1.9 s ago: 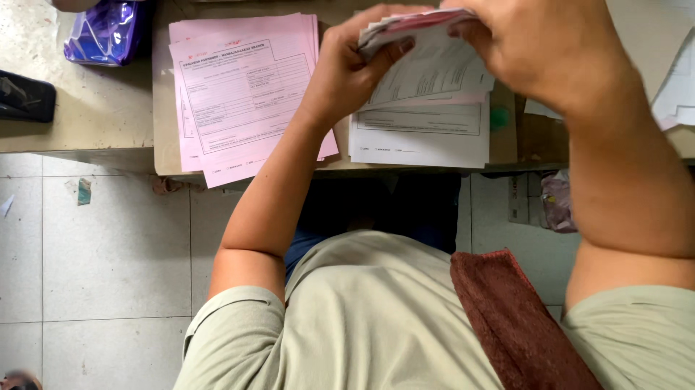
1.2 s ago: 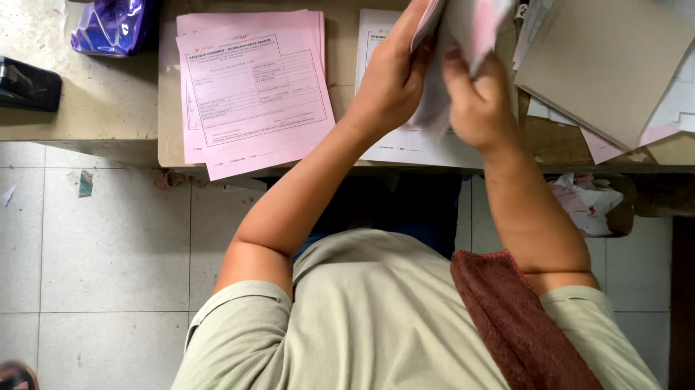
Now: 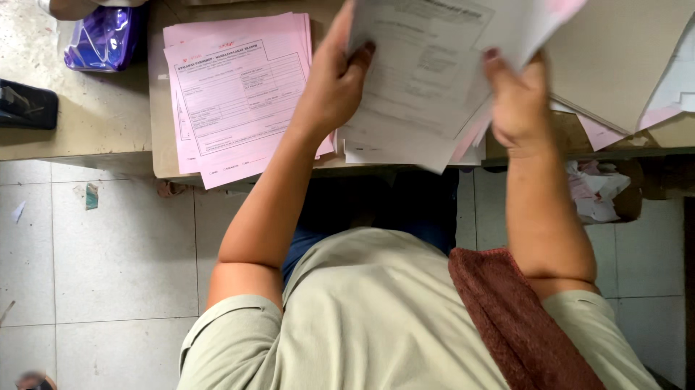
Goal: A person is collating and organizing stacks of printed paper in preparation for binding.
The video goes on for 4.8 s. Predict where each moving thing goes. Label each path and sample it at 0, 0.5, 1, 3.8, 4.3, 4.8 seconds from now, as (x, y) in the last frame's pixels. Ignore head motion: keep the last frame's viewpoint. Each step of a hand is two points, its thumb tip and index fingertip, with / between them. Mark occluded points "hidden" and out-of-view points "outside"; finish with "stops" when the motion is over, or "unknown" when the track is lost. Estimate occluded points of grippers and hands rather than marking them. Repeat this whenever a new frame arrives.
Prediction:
stack of collated white and pink forms: (434, 67) (450, 47) (437, 63) (419, 43) (444, 64) (466, 57)
left hand: (367, 45)/outside (385, 16)/outside (369, 55)/outside (366, 12)/(354, 4) (381, 58)/(387, 26) (414, 71)/(424, 7)
right hand: (495, 51)/(505, 22) (505, 29)/outside (485, 63)/(492, 38) (472, 31)/(464, 36) (520, 57)/(517, 40) (488, 67)/(504, 28)

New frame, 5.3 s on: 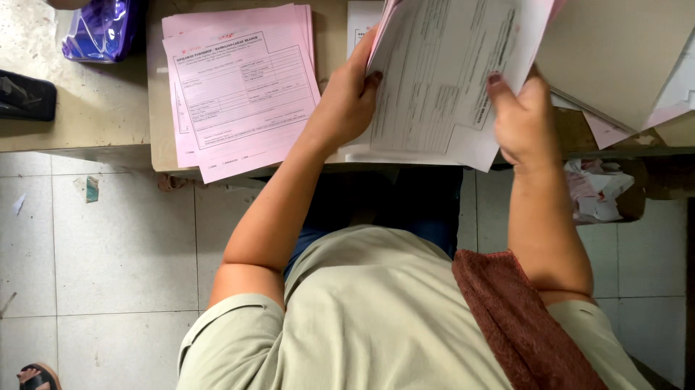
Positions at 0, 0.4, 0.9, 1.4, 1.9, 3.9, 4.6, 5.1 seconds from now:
stack of collated white and pink forms: (447, 76) (462, 43) (456, 71) (444, 77) (433, 86) (481, 63) (412, 26) (403, 64)
left hand: (372, 75)/(385, 17) (385, 31)/outside (367, 77)/(376, 22) unknown
right hand: (497, 71)/(499, 47) (531, 59)/(551, 36) (505, 73)/(510, 52) (491, 78)/(507, 54) (488, 70)/(499, 55) (348, 53)/outside (455, 33)/(422, 6) (465, 83)/(462, 64)

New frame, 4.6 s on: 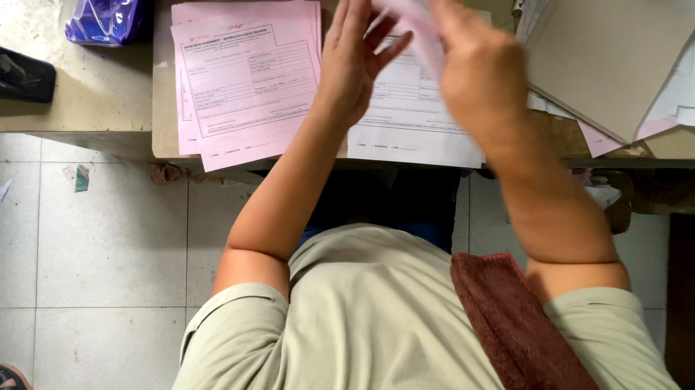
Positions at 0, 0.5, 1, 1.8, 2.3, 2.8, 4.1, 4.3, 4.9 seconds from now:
stack of collated white and pink forms: (421, 27) (409, 66) (433, 35) (472, 64) (461, 61) (449, 80) (471, 63) (447, 64) (451, 68)
left hand: (362, 2)/outside (357, 80)/(330, 36) (381, 55)/(358, 3) (369, 82)/(378, 36) (377, 52)/outside (371, 78)/(386, 32) (388, 50)/outside (392, 69)/(383, 6) (384, 68)/(396, 42)
right hand: (463, 37)/(432, 8) (467, 87)/(465, 70) (477, 58)/(470, 53) (529, 87)/(533, 52) (539, 66)/(577, 35) (512, 86)/(507, 60) (550, 60)/(567, 23) (493, 84)/(500, 76) (518, 74)/(506, 55)

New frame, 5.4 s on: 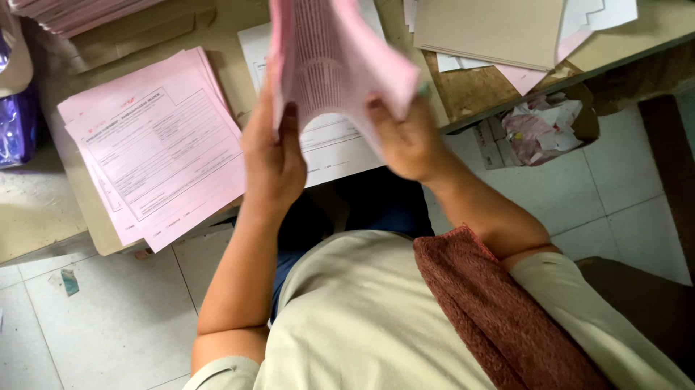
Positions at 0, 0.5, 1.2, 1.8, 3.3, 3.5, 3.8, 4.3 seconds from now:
stack of collated white and pink forms: (324, 60) (330, 60) (333, 77) (341, 61) hidden (325, 72) (342, 73) (336, 51)
left hand: (282, 109)/(268, 61) (255, 89)/(221, 47) (268, 105)/(261, 60) (287, 108)/(277, 48) unknown
right hand: (370, 98)/(361, 63) (401, 50)/(388, 32) (388, 67)/(375, 50) (370, 104)/(364, 78) unknown

